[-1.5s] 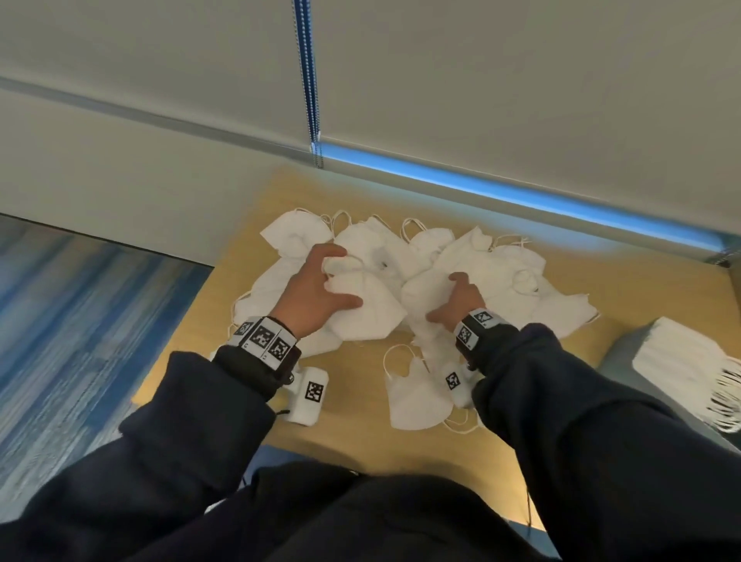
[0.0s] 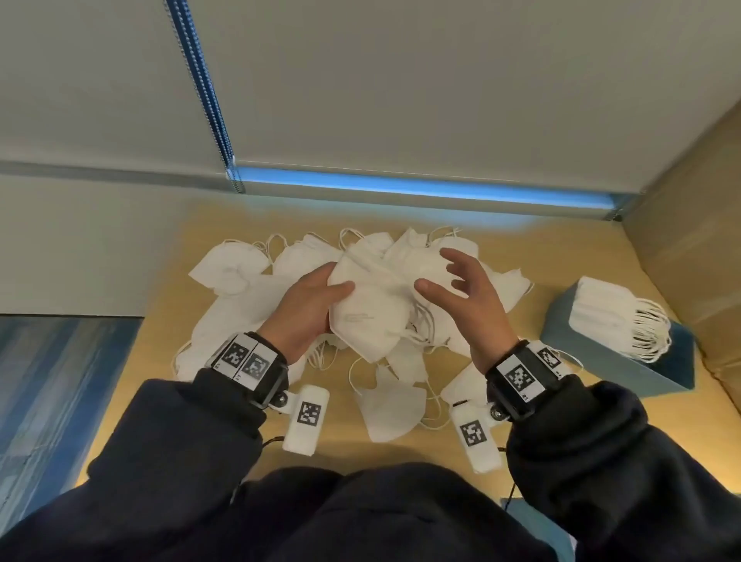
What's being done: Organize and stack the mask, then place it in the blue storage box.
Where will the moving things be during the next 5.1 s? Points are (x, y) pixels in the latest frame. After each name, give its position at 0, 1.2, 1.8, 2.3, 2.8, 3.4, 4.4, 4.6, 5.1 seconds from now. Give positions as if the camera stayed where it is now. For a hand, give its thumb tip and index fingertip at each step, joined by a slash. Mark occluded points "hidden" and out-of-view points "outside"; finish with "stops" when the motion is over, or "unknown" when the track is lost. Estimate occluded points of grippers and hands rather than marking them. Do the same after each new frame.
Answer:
white folded mask: (373, 306) (569, 282) (616, 337) (643, 325) hidden hidden hidden hidden hidden
white folded mask: (388, 284) (569, 280) (616, 332) hidden hidden hidden hidden hidden hidden
white folded mask: hidden hidden hidden (255, 401) (255, 401) (237, 410) (296, 309) (315, 325) (347, 325)
white folded mask: hidden hidden hidden hidden (299, 361) (267, 367) (309, 340) (316, 331) (345, 327)
left hand: (350, 283)/(359, 269) (542, 259)/(547, 254) (588, 315)/(591, 315) (587, 288)/(588, 284) (286, 337)/(283, 331) (237, 411)/(216, 370) (291, 310)/(258, 266) (316, 328)/(286, 269) (313, 323)/(321, 306)
right hand: (419, 280)/(440, 250) (666, 305)/(665, 307) (667, 351)/(672, 353) (666, 298)/(671, 299) (462, 336)/(460, 332) (285, 380)/(271, 358) (340, 327)/(329, 310) (346, 294)/(331, 304) (368, 331)/(361, 314)

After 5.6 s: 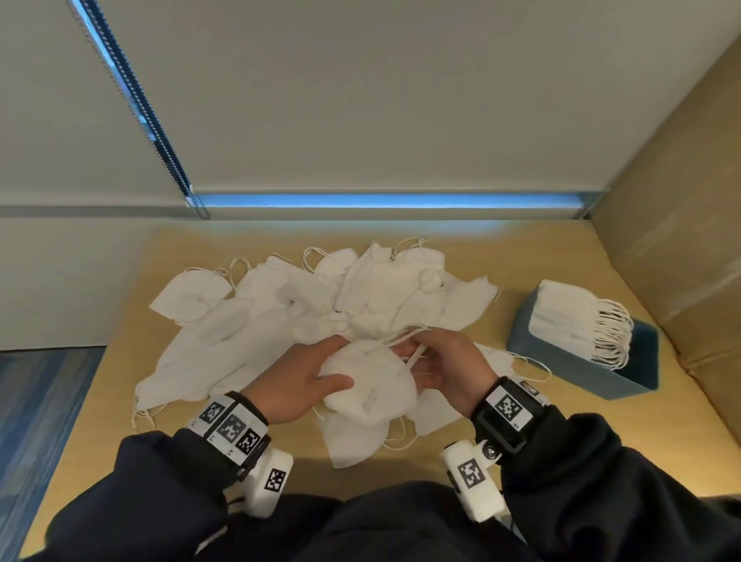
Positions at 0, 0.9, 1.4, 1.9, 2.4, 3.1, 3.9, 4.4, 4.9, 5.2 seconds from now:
white folded mask: (368, 380) (602, 321) (582, 339) (594, 321) (579, 331) (575, 319) hidden hidden hidden hidden
white folded mask: (368, 382) (613, 321) (592, 339) (603, 323) (589, 331) hidden hidden hidden hidden hidden
white folded mask: hidden hidden hidden hidden hidden hidden hidden hidden (204, 378) (189, 391)
long white fish-shaped mask: hidden hidden hidden hidden hidden hidden hidden (370, 376) (302, 424) (302, 424)
left hand: (353, 375)/(364, 341) (580, 294)/(581, 288) (545, 319)/(552, 317) (569, 303)/(569, 299) (552, 315)/(556, 311) (533, 300)/(537, 288) (206, 381)/(170, 339) (225, 364)/(217, 371) (202, 383)/(191, 345) (189, 406)/(166, 349)
right hand: (407, 337)/(395, 350) (657, 324)/(664, 336) (626, 343)/(629, 340) (596, 339)/(604, 352) (595, 355)/(628, 371) (588, 327)/(598, 336) (298, 363)/(282, 305) (373, 306)/(378, 287) (329, 325)/(319, 310) (285, 369)/(287, 321)

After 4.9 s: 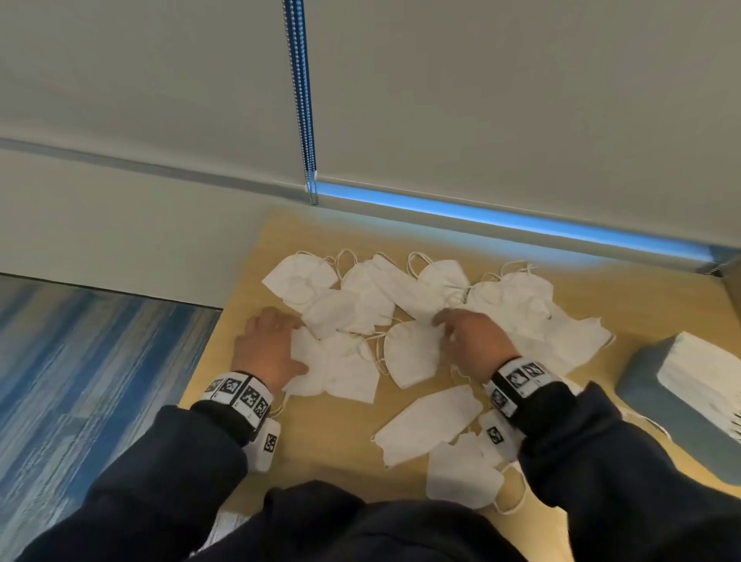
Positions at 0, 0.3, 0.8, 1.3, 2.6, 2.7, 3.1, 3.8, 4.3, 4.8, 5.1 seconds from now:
white folded mask: (412, 352) (394, 353) (415, 367) (413, 388) (403, 388) (413, 393) (484, 401) outside outside outside outside
white folded mask: (307, 363) (291, 372) (292, 396) (397, 319) (399, 383) (410, 388) (469, 397) outside (733, 391) (714, 408) (715, 406)
left hand: (306, 368)/(299, 328) (291, 387)/(275, 326) (284, 378)/(292, 352) (354, 319)/(367, 308) (362, 365)/(372, 340) (371, 370)/(384, 343) (430, 371)/(451, 353) (732, 346)/outside (704, 343)/(719, 345) (672, 375)/(698, 380) (672, 375)/(695, 366)
right hand: (444, 339)/(433, 321) (385, 372)/(390, 323) (439, 338)/(424, 327) (420, 322)/(415, 345) (424, 353)/(416, 343) (439, 357)/(430, 353) (552, 388)/(558, 390) outside outside outside outside

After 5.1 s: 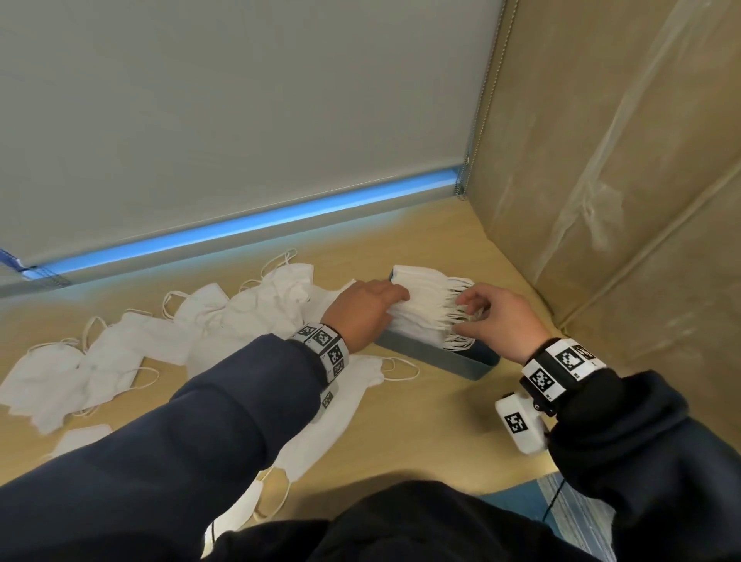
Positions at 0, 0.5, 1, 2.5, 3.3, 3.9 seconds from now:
white folded mask: (81, 440) (81, 440) (93, 462) (167, 408) (166, 399) (127, 430)
white folded mask: (119, 359) (119, 359) (119, 359) (126, 389) (72, 456) (103, 392)
left hand: (385, 314)/(401, 296) (227, 351)/(228, 345) (77, 489)/(41, 464) (101, 393)/(79, 366) (6, 445)/(27, 439) (19, 428)/(31, 418)
right hand: (455, 330)/(457, 310) (394, 310)/(393, 297) (157, 412)/(153, 412) (160, 405)/(169, 397) (162, 396)/(163, 383) (112, 403)/(113, 385)

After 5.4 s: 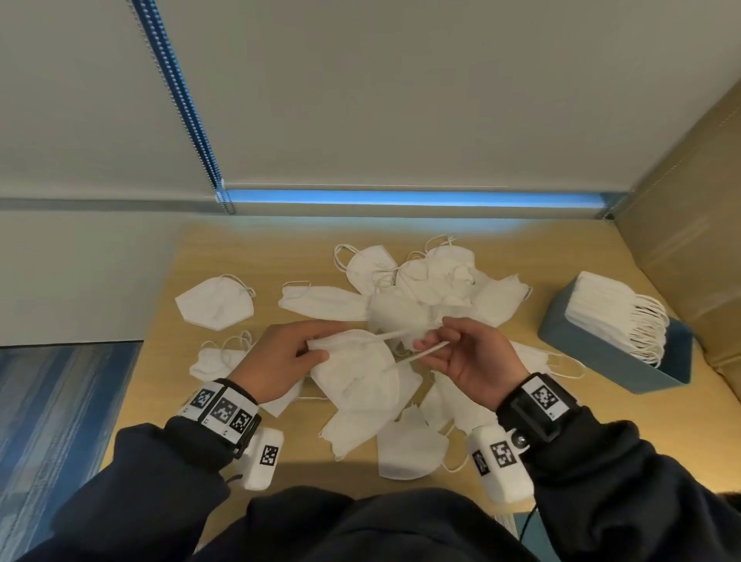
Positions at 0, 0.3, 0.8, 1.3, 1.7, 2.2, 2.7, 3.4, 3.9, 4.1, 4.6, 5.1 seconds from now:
white folded mask: (359, 373) (422, 351) (620, 322) (621, 329) hidden hidden hidden hidden hidden hidden hidden hidden
white folded mask: (357, 370) (420, 350) (620, 322) (621, 330) hidden hidden hidden hidden hidden hidden hidden hidden
stack of white masks: (615, 315) (615, 315) (615, 315) (615, 315) (615, 315) (603, 317) (599, 317) (613, 315) (599, 324) (604, 323) (610, 317) (594, 318)
blue storage box: (614, 349) (614, 349) (614, 349) (614, 349) (614, 349) (614, 349) (614, 349) (614, 349) (598, 348) (607, 348) (632, 349) (657, 363)
left hand: (325, 352)/(348, 324) (387, 329)/(401, 317) (592, 290)/(599, 289) (578, 313)/(594, 310) (579, 323)/(594, 326) (590, 307)/(573, 291) (583, 303)/(563, 308) (658, 327)/(629, 260) (579, 334)/(599, 289) (587, 323)/(606, 287) (622, 334)/(593, 272) (568, 284)/(565, 310)
right hand: (436, 323)/(452, 340) (517, 334)/(532, 329) (685, 328)/(699, 323) (678, 345)/(681, 341) (682, 333)/(682, 327) (657, 307)/(630, 326) (645, 299)/(617, 309) (652, 292)/(618, 300) (664, 295)/(621, 304) (666, 294)/(620, 302) (650, 298)/(623, 305) (637, 296)/(601, 305)

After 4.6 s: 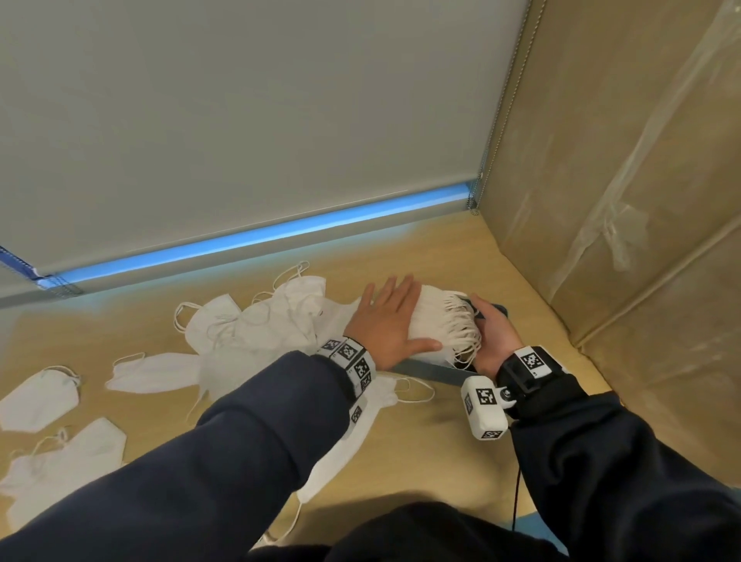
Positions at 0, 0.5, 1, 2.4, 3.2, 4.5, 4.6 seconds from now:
stack of white masks: (440, 326) (424, 330) (428, 336) (437, 348) (441, 351) (399, 361) (399, 361)
blue storage box: (440, 364) (445, 380) stops
left hand: (439, 345)/(414, 281) (381, 303)/(394, 327) (378, 316)/(387, 332) (422, 380)/(408, 301) (435, 382)/(430, 313) (156, 398)/(163, 387) (91, 420)/(102, 407)
right hand: (470, 298)/(443, 312) (454, 299)/(433, 313) (457, 309)/(439, 329) (469, 320)/(446, 337) (476, 314)/(442, 329) (283, 356)/(270, 347) (240, 358)/(227, 354)

